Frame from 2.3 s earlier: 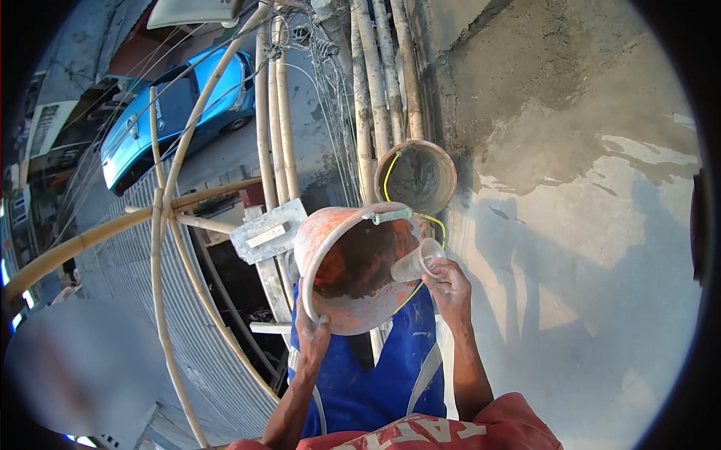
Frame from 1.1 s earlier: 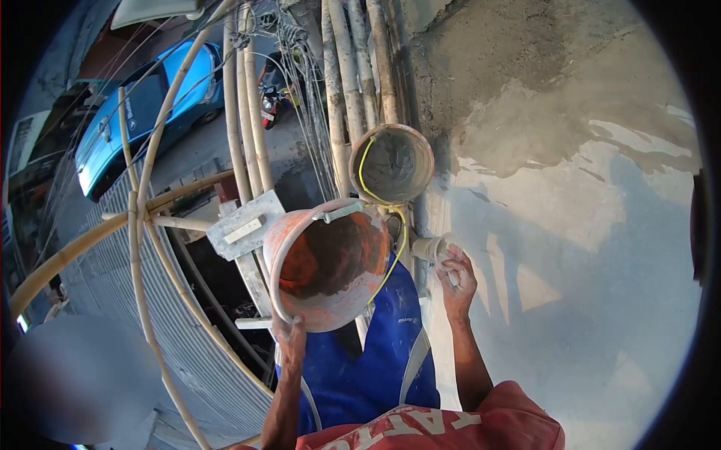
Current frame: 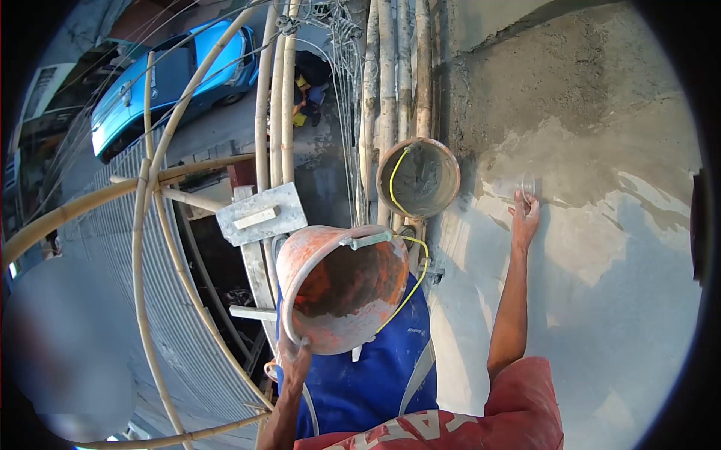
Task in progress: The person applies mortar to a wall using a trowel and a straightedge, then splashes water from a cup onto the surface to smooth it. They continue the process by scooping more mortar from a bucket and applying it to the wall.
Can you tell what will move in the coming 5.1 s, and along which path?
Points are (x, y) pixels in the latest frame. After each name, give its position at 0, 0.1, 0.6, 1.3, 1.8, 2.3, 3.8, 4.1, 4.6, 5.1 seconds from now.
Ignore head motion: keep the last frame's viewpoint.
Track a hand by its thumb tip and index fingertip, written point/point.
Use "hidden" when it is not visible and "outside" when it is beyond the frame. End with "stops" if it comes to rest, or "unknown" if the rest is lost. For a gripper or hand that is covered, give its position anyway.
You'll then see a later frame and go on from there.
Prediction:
orange water bucket with yellow handle: (344, 288) (344, 286) (338, 282) (337, 272) (344, 268) (327, 272) (344, 288) (342, 290) (342, 290) (356, 286)
clear plastic cup: (517, 188) (509, 216) (449, 290) (417, 271) (390, 254) (466, 262) (466, 217) (482, 210) (493, 197) (514, 224)
left hand: (305, 341)/(290, 311) (307, 340)/(289, 308) (300, 334)/(281, 297) (307, 336)/(294, 295) (313, 323)/(295, 282) (294, 324)/(279, 299) (311, 339)/(294, 314) (307, 341)/(292, 316) (306, 345)/(292, 319) (312, 338)/(301, 304)
right hand: (518, 193)/(522, 194) (508, 228)/(513, 227) (444, 306)/(451, 305) (350, 243)/(356, 235) (389, 274)/(393, 267) (462, 272)/(469, 271) (465, 220)/(465, 224) (477, 214)/(482, 218) (490, 199)/(492, 209) (515, 230)/(518, 234)

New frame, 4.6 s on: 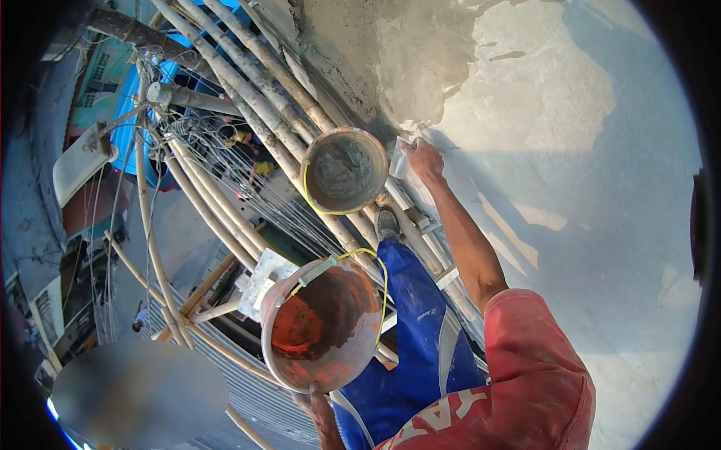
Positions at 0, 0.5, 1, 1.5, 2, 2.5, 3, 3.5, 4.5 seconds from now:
orange water bucket with yellow handle: (321, 324) (319, 318) (288, 281) (235, 255) (228, 234) (254, 243) (311, 282) (216, 219) (305, 346)
clear plastic cup: (404, 137) (424, 156) (331, 286) (362, 253) (352, 183) (362, 203) (363, 230) (409, 217) (412, 51)
left hand: (316, 384)/(297, 369) (310, 379)/(288, 357) (277, 343)/(242, 324) (224, 336)/(180, 317) (206, 332)/(149, 305) (240, 354)/(164, 308) (275, 385)/(191, 359) (215, 341)/(189, 317) (309, 402)/(292, 389)
right hand: (401, 143)/(416, 148) (426, 162)/(439, 160) (339, 283)/(349, 278) (367, 271)/(381, 262) (349, 210)/(359, 198) (359, 219)/(372, 209) (374, 216)/(386, 207) (406, 235)/(416, 228) (406, 63)/(431, 61)

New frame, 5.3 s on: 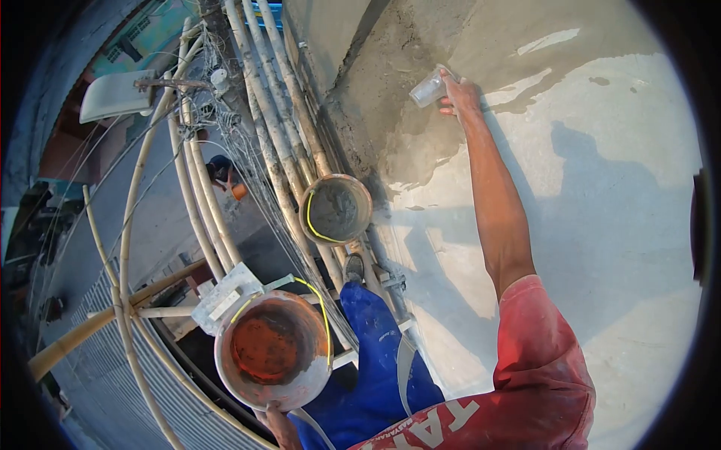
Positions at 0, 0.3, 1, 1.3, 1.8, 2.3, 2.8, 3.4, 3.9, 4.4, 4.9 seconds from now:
orange water bucket with yellow handle: (274, 350) (268, 352) (266, 355) (257, 351) (246, 361) (237, 394) (244, 400) (235, 391) (245, 427) (248, 360) (250, 355)
clear plastic cup: (431, 88) (432, 166) (386, 125) (393, 154) (285, 287) (225, 321) (230, 323) (243, 298) (330, 168) (284, 301) (246, 359)
left hand: (276, 405)/(255, 392) (272, 405)/(256, 395) (287, 410)/(269, 406) (282, 400)/(267, 394) (273, 391)/(261, 386) (269, 403)/(269, 401) (277, 410)/(277, 410) (267, 408)/(264, 406) (275, 446)/(269, 442) (264, 381)/(259, 377) (266, 373)/(262, 376)
right hand: (439, 73)/(446, 89) (432, 173)/(440, 172) (395, 125)/(385, 135) (406, 143)/(402, 157) (296, 295)/(301, 284) (236, 327)/(232, 316) (237, 332)/(231, 318) (253, 295)/(246, 290) (347, 170)/(338, 163) (290, 302)/(289, 292) (244, 357)/(242, 353)

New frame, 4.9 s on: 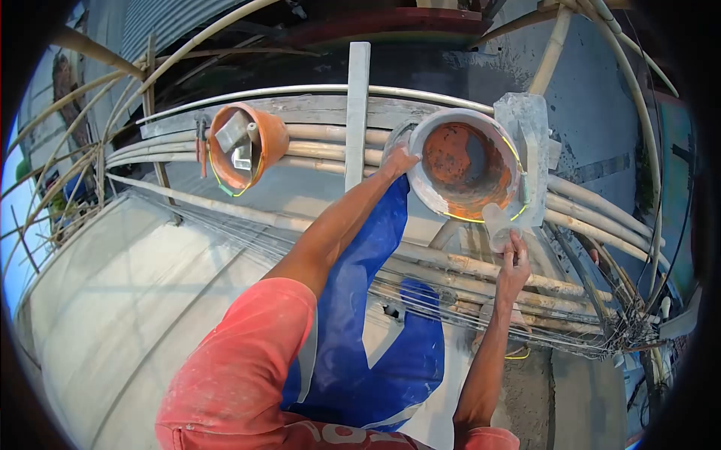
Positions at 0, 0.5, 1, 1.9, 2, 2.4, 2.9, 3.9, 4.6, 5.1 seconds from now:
clear plastic cup: (500, 226) (413, 165) (225, 171) hidden hidden hidden hidden hidden hidden hidden
pointed trowel with wooden handle: (250, 133) (250, 133) (250, 133) (251, 128) (252, 127) (237, 124) (214, 141) (543, 289) (503, 368) (506, 342)
left hand: (418, 156)/(410, 133) (410, 172)/(401, 145) (219, 177)/(216, 161) (252, 133)/(245, 119) (254, 131)/(249, 120) (233, 128)/(227, 117) (199, 158)/(187, 148) (446, 334)/(474, 339) (480, 345)/(483, 324) (483, 328)/(483, 321)
right hand: (511, 245)/(512, 235) (434, 183)/(430, 167) (496, 188)/(496, 178) (525, 182)/(540, 180) (522, 181)/(538, 179) (518, 182)/(528, 181) (515, 180)/(522, 178) (491, 299)/(501, 286) (500, 363)/(503, 362) (500, 345)/(503, 340)

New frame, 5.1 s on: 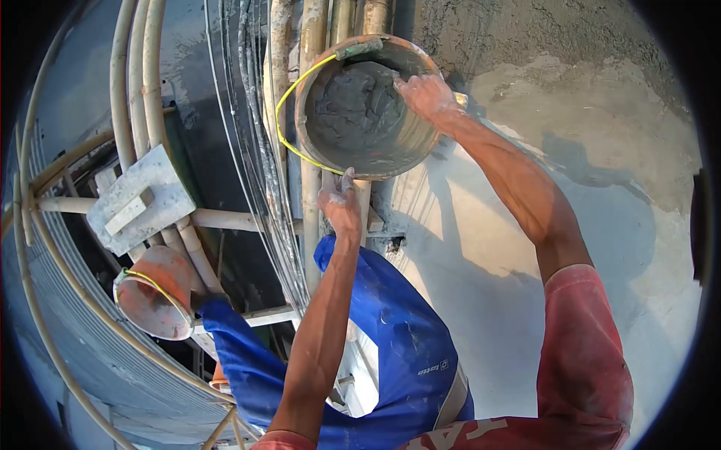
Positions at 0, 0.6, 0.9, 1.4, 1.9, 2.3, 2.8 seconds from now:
pointed trowel with wooden handle: (394, 88) (377, 98) (361, 114) (363, 130) (420, 121) (464, 163) (242, 340)
left hand: (348, 172)/(339, 170) (347, 171)/(338, 166) (348, 173)/(339, 174) (349, 172)/(338, 174) (376, 217)/(337, 194) (289, 381)/(285, 349) (203, 369)/(199, 359)
right hand: (410, 93)/(402, 83) (401, 107)/(395, 100) (394, 138)/(388, 121) (403, 156)/(397, 138) (445, 169)/(443, 162) (479, 222)/(481, 221) (286, 379)/(287, 365)

